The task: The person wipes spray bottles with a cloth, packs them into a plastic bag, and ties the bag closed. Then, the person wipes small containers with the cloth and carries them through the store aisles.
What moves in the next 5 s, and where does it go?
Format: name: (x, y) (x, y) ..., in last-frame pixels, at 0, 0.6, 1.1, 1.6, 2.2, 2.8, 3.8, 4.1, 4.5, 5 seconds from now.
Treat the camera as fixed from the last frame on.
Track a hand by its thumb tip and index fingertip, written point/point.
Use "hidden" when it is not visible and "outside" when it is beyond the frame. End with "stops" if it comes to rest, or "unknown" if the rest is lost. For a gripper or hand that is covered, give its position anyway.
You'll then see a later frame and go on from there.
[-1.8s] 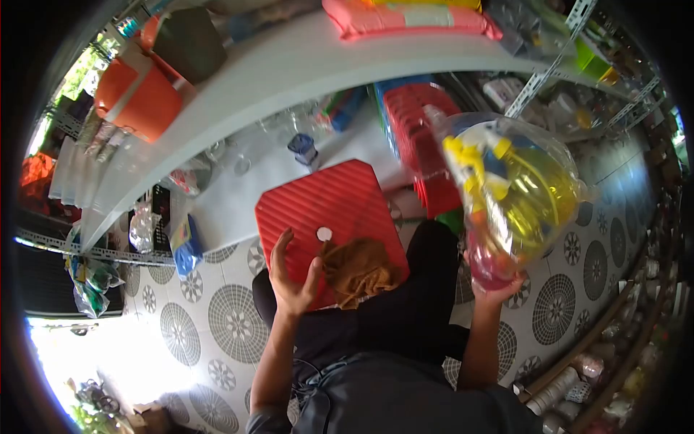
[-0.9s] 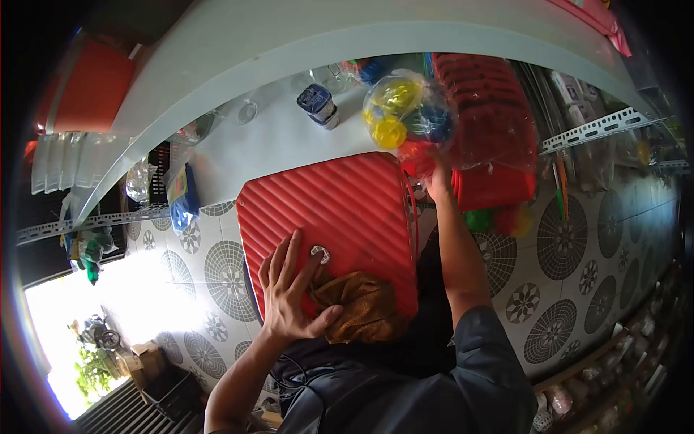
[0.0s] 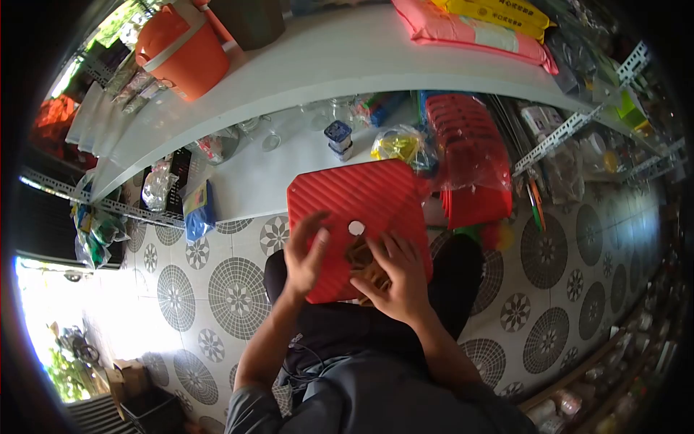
brown cloth: (367, 266) (363, 255) (363, 256) (368, 250) (371, 259) (398, 242) (378, 295) (399, 278) (364, 319) (340, 308)
small blue lidded container: (338, 133) (335, 138) (334, 143) (246, 191) (297, 193) (251, 184) (329, 279) (342, 298) (315, 280) (306, 258)
small blue lidded container: (343, 150) (346, 147) (345, 152) (264, 203) (272, 211) (296, 233) stops
left hand: (323, 229)/(321, 210) (339, 155)/(323, 136) (341, 160)/(334, 149) (264, 214)/(253, 198) (319, 228)/(304, 200) (277, 203)/(262, 172) (317, 292)/(333, 223) (371, 314)/(300, 225) (339, 293)/(331, 234) (250, 258)/(293, 211)
right hand: (366, 274)/(378, 238) (365, 258)/(382, 235) (364, 254)/(382, 236) (363, 257)/(380, 235) (370, 263)/(380, 244) (408, 247)/(408, 239) (394, 281)/(408, 207) (425, 247)/(404, 199) (368, 341)/(401, 278) (344, 327)/(367, 294)

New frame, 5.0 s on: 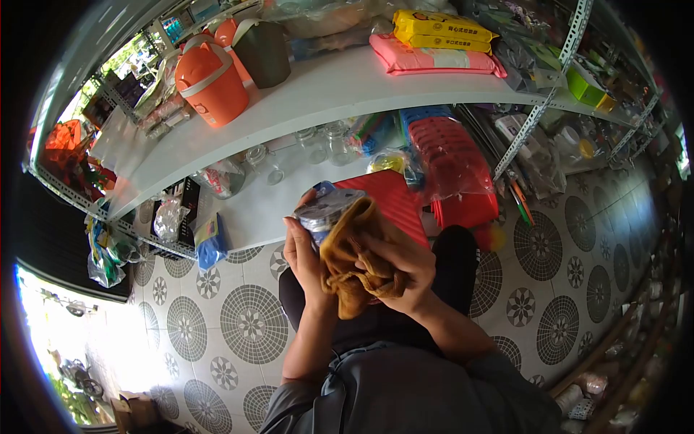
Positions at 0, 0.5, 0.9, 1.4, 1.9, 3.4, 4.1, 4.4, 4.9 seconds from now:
brown cloth: (355, 258) (365, 257) (420, 220) (400, 248) (397, 253) (421, 278) (380, 273) (388, 280) (356, 270)
small blue lidded container: (327, 216) (327, 225) (348, 248) (352, 263) (351, 263) (389, 194) stops
small blue lidded container: (322, 191) (322, 191) (322, 191) (322, 191) (322, 191) (322, 191) (329, 225) (324, 240) (332, 266)
left hand: (285, 221)/(314, 193) (282, 238)/(318, 198) (317, 239)/(346, 209) (313, 231)/(355, 221) (320, 255)/(350, 220) (389, 223)/(364, 196) (304, 217)/(325, 207) (303, 224)/(332, 208) (314, 255)/(330, 232)
right hand: (359, 268)/(374, 224) (372, 240)/(380, 214) (451, 189)/(427, 162) (375, 279)/(378, 231) (381, 273)/(379, 237) (441, 248)/(430, 246) (389, 279)/(384, 252) (391, 286)/(386, 258) (340, 277)/(341, 226)

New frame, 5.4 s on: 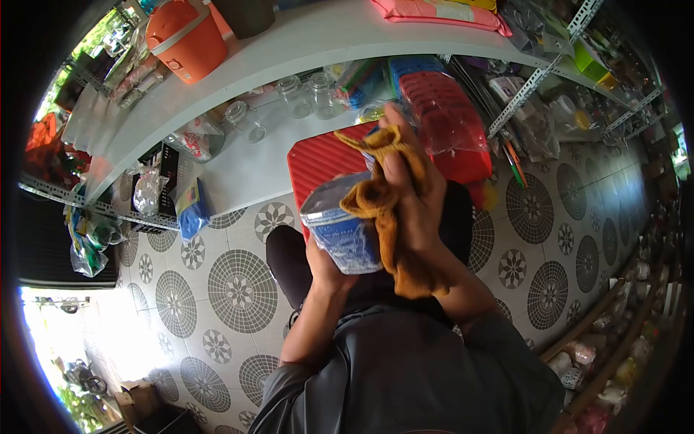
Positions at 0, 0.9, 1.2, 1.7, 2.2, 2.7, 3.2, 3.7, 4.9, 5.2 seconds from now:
brown cloth: (390, 206) (376, 224) (381, 225) (354, 194) (352, 203) (352, 203) hidden hidden hidden hidden
small blue lidded container: (386, 145) (386, 145) (386, 145) (386, 145) (387, 152) (392, 97) hidden hidden hidden hidden
small blue lidded container: (343, 225) (336, 202) (339, 197) (311, 216) (296, 209) (308, 96) hidden hidden hidden hidden
left hand: (315, 211)/(337, 184) (286, 196)/(286, 159) (291, 248)/(319, 163) (352, 220)/(276, 202) (309, 228)/(274, 175) (327, 111)/(302, 81) unknown
right hand: (386, 168)/(387, 119) (375, 209)/(400, 145) (374, 245)/(394, 155) (349, 181)/(352, 154) (381, 172)/(405, 132) (403, 119)/(412, 65) unknown

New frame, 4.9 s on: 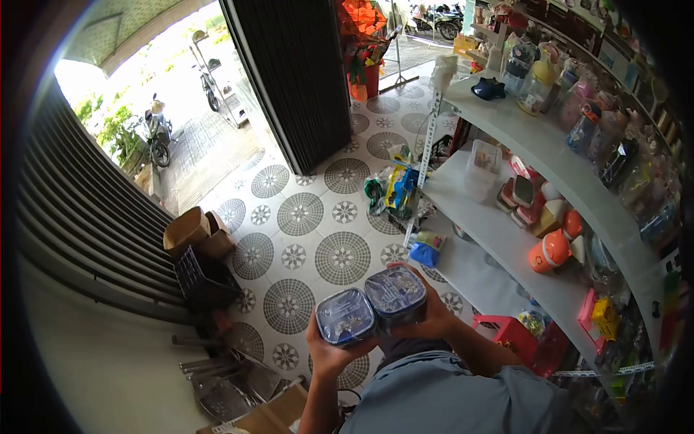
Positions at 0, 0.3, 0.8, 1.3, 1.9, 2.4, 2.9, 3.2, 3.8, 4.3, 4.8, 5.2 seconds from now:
small blue lidded container: (395, 295) (335, 152) (302, 81) (343, 54) (392, 30) (427, 34) (473, 33) (503, 42) (548, 72) (595, 101) (635, 147) (659, 192)
small blue lidded container: (346, 318) (303, 200) (284, 114) (327, 70) (359, 45) (407, 33) (462, 37) (499, 48) (547, 76) (593, 106) (632, 152) (653, 194)
left hand: (377, 339)/(342, 301) (326, 212)/(304, 194) (292, 120)/(288, 112) (328, 73)/(332, 69) (361, 49)/(362, 45) (407, 35)/(409, 34) (461, 38)/(465, 39) (495, 48)/(502, 50) (542, 73)/(549, 79) (590, 104)/(595, 109) (629, 149)/(634, 156) (650, 189)/(653, 197)
right hand: (393, 335)/(390, 265) (340, 208)/(346, 161) (300, 118)/(316, 98) (338, 78)/(361, 70) (388, 46)/(406, 40) (423, 41)/(439, 41) (467, 41)/(482, 44) (497, 49)/(511, 54) (541, 77)/(551, 85) (587, 105)/(597, 114) (627, 149)/(634, 159) (652, 193)/(654, 202)

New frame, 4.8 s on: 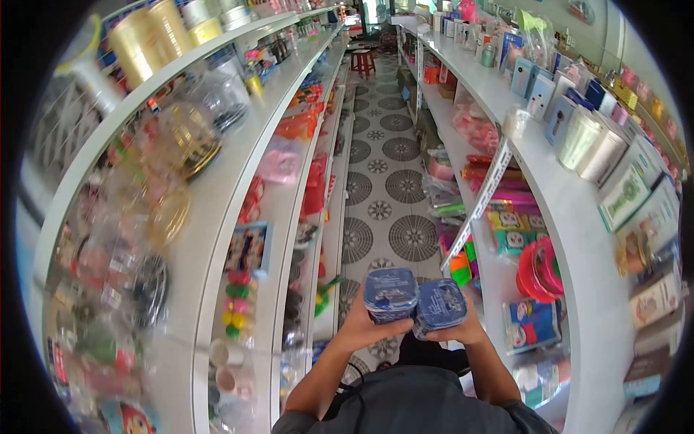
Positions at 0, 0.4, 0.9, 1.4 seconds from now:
small blue lidded container: (439, 306) (428, 158) (391, 99) (389, 77)
small blue lidded container: (390, 294) (397, 157) (371, 111) (375, 82)
left hand: (409, 323)/(393, 277) (410, 174)/(398, 154) (376, 109)/(373, 111) (380, 81)/(376, 83)
right hand: (428, 338)/(430, 286) (425, 170)/(420, 155) (393, 105)/(387, 99) (389, 78)/(387, 78)

